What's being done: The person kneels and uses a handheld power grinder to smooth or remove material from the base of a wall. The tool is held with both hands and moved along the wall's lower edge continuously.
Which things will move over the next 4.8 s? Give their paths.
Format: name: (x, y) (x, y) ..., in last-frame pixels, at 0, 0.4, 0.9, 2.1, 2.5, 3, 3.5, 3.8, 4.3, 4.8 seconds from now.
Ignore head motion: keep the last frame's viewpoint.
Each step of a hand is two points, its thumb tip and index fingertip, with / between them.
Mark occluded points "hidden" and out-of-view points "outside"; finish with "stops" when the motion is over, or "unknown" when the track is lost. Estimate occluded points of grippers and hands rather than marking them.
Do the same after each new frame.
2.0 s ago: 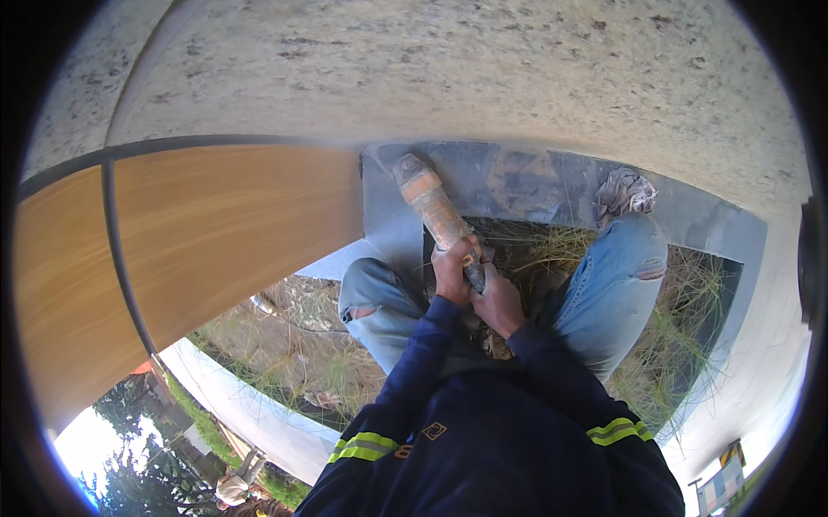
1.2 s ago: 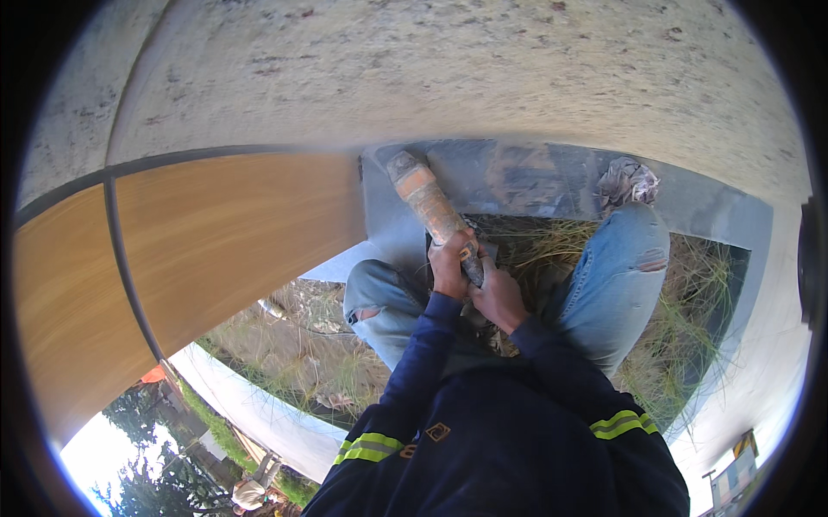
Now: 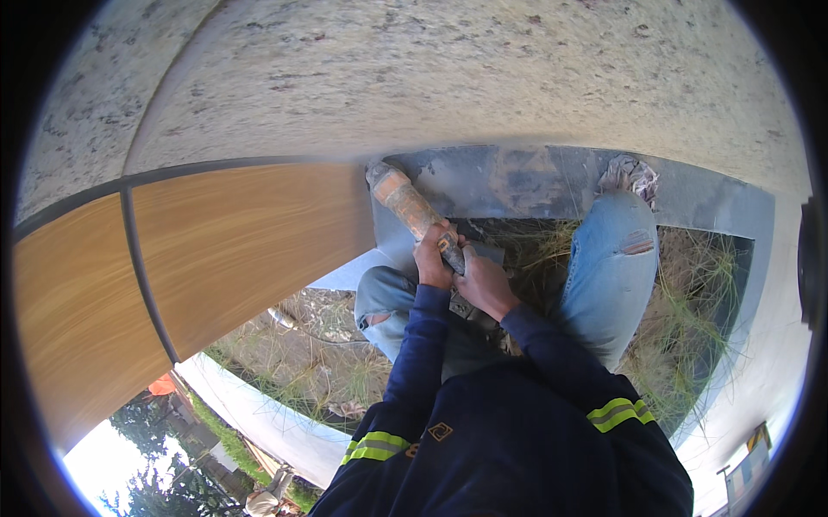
dusty orange angle grinder: (417, 213) (460, 230) (469, 228) (469, 217) (458, 223) (453, 220) stops
left hand: (441, 224)/(445, 224) (488, 247)/(487, 245) (494, 244)/(492, 242) (487, 224)/(486, 222) (474, 225)/(476, 225) (467, 232)/(469, 230) (462, 234)/(467, 233) (459, 232)/(464, 231) (462, 233)/(466, 233) (468, 237)/(471, 235)
right hand: (456, 277)/(466, 254) (492, 298)/(503, 275) (499, 293)/(509, 277) (486, 290)/(501, 278) (469, 295)/(483, 284) (460, 298)/(473, 289) (457, 301)/(468, 289) stops

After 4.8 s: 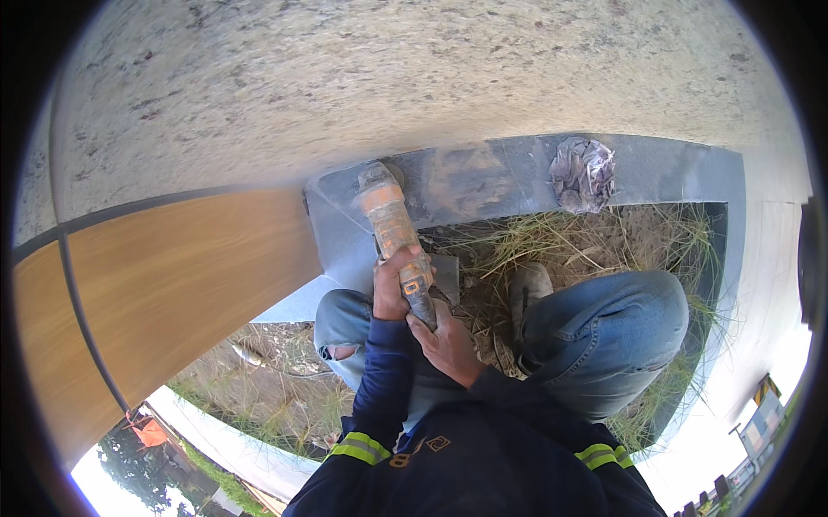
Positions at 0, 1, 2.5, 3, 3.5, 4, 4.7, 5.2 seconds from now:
dusty orange angle grinder: (396, 237) (423, 235) (460, 219) (446, 221) (404, 231) (399, 236) (412, 234) (405, 233)
left hand: (416, 248)/(419, 246) (434, 251)/(437, 247) (483, 242)/(480, 232) (471, 240)/(470, 231) (426, 243)/(427, 239) (417, 250)/(422, 249) (429, 254)/(430, 250) (421, 254)/(423, 250)
right hand: (413, 322)/(426, 309) (420, 325)/(434, 312) (471, 294)/(472, 300) (460, 296)/(463, 303) (423, 301)/(435, 299) (416, 312)/(432, 299) (418, 314)/(434, 302) (409, 315)/(424, 302)

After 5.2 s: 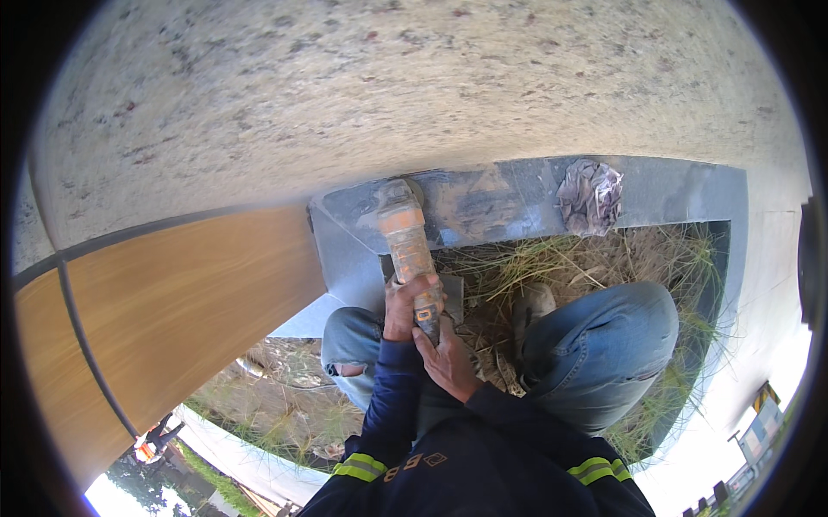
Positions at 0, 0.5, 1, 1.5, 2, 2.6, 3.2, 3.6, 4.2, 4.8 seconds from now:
dusty orange angle grinder: (411, 255) (410, 256) (407, 255) (398, 255) (399, 256) (387, 259) (383, 258) (384, 257) (402, 257) (416, 255)
left hand: (427, 277)/(429, 271) (426, 278)/(428, 272) (428, 278)/(428, 270) (414, 277)/(416, 273) (414, 277)/(416, 273) (404, 277)/(407, 273) (397, 276)/(401, 273) (399, 276)/(403, 272) (418, 277)/(420, 273) (432, 276)/(434, 270)
right hand: (414, 336)/(429, 323) (413, 335)/(428, 323) (413, 336)/(427, 324) (404, 337)/(419, 325) (403, 338)/(418, 324) (397, 336)/(412, 325) (393, 332)/(411, 324) (392, 335)/(411, 324) (407, 336)/(422, 326) (416, 335)/(433, 326)

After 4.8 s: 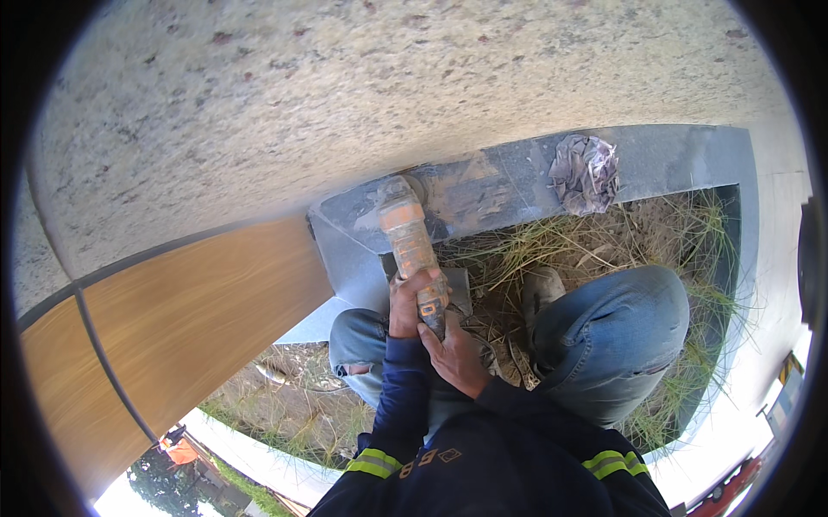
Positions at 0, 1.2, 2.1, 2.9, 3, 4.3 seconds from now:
dusty orange angle grinder: (414, 252) (414, 253) (415, 251) (386, 259) (383, 260) (432, 251)
left hand: (431, 271)/(434, 265) (432, 274)/(433, 267) (432, 273)/(432, 265) (405, 275)/(409, 270) (403, 276)/(407, 272) (452, 250)/(451, 243)
right hand: (421, 331)/(439, 321) (420, 332)/(434, 321) (417, 330)/(432, 320) (403, 332)/(420, 322) (403, 332)/(420, 323) (471, 311)/(480, 313)

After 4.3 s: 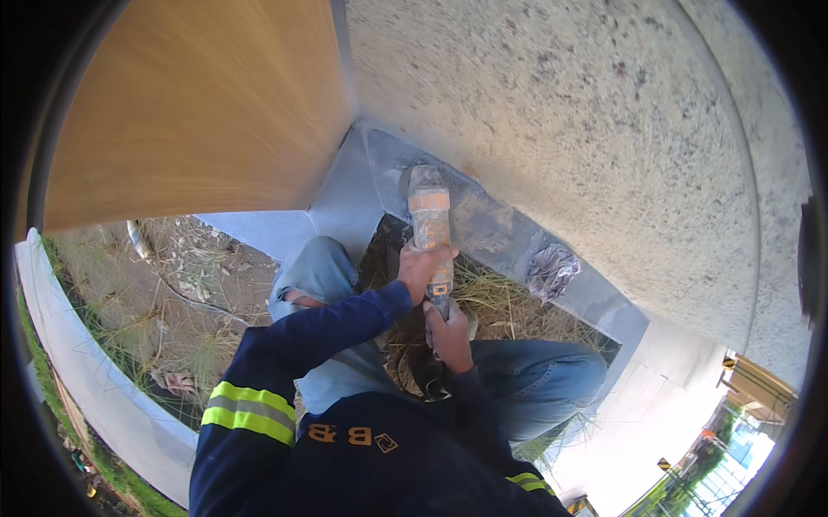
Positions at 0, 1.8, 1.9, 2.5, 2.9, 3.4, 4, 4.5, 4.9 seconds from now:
dusty orange angle grinder: (432, 237) (444, 231) (445, 230) (437, 219) (432, 217) (435, 221) (437, 216) (433, 221) (416, 226)
left hand: (455, 249)/(450, 242) (464, 238)/(461, 234) (466, 240)/(462, 236) (457, 235)/(452, 228) (452, 232)/(447, 224) (453, 233)/(449, 228) (456, 229)/(453, 224) (451, 233)/(448, 228) (437, 239)/(431, 229)
right hand: (428, 303)/(431, 309) (439, 294)/(444, 302) (439, 295)/(444, 302) (432, 287)/(441, 285) (431, 286)/(441, 284) (430, 287)/(439, 287) (433, 285)/(443, 284) (430, 289)/(440, 288) (415, 295)/(422, 297)

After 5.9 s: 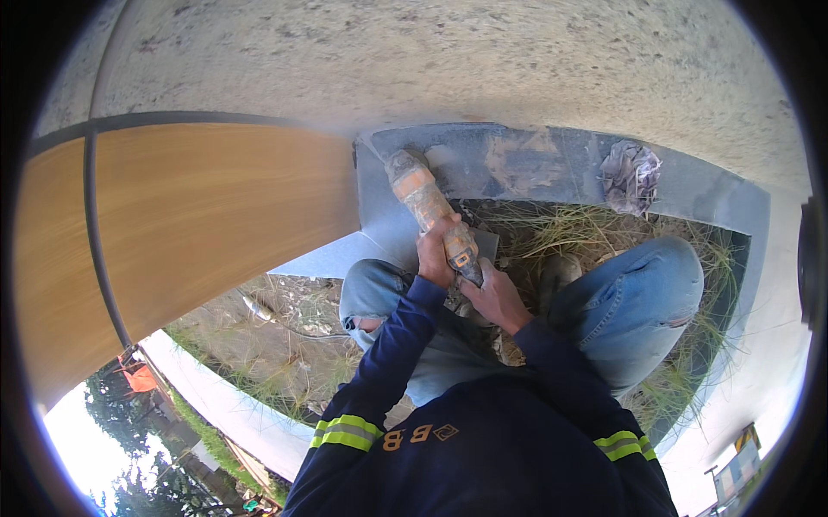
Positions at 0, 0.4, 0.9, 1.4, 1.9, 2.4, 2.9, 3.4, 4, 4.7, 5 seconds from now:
dusty orange angle grinder: (433, 213) (428, 214) (420, 203) (429, 213) (422, 202) (421, 211) (451, 204) (465, 213) (472, 215) (468, 209) (472, 214)
left hand: (452, 217)/(453, 215) (446, 215)/(447, 215) (434, 203)/(437, 204) (443, 214)/(445, 216) (441, 206)/(441, 207) (439, 214)/(442, 215) (473, 207)/(472, 205) (486, 217)/(478, 212) (493, 217)/(483, 212) (494, 210)/(470, 216) (496, 214)/(473, 221)
right hand: (458, 280)/(474, 270) (455, 278)/(471, 270) (446, 272)/(463, 265) (450, 282)/(467, 273) (447, 276)/(465, 269) (449, 283)/(466, 271) (479, 272)/(494, 260) (501, 281)/(510, 270) (507, 281)/(518, 266) (501, 273)/(513, 268) (510, 275)/(524, 269)

